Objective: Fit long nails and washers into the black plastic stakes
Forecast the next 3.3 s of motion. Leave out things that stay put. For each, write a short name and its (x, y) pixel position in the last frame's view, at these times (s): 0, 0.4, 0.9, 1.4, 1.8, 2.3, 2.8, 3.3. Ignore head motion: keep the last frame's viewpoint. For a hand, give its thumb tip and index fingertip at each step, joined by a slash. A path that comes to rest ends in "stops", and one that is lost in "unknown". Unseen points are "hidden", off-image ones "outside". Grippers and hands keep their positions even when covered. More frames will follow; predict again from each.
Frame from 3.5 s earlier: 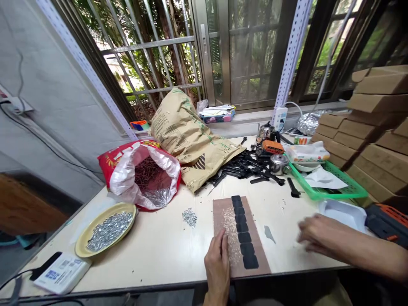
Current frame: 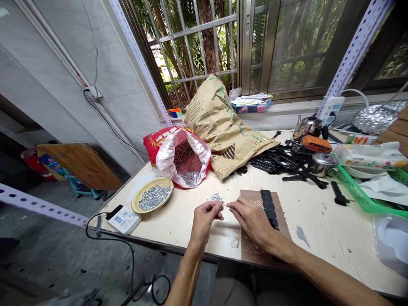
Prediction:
long metal nail: (225, 206) (227, 208) (228, 209) (229, 211) (230, 211) (238, 210) (243, 211) (247, 210)
small silver washer: (222, 204) (224, 207) (226, 208) (226, 209) (228, 209) (236, 209) (240, 210) (244, 209)
left hand: (222, 204)/(223, 204) (224, 206)/(225, 206) (226, 207)/(227, 209) (227, 208)/(228, 211) (228, 209)/(228, 211) (235, 207)/(236, 212) (241, 208)/(241, 215) (244, 209)/(246, 210)
right hand: (232, 209)/(226, 207) (234, 210)/(230, 209) (235, 212)/(232, 211) (235, 214)/(230, 213) (237, 213)/(234, 217) (245, 213)/(242, 214) (251, 214)/(247, 215) (253, 213)/(251, 215)

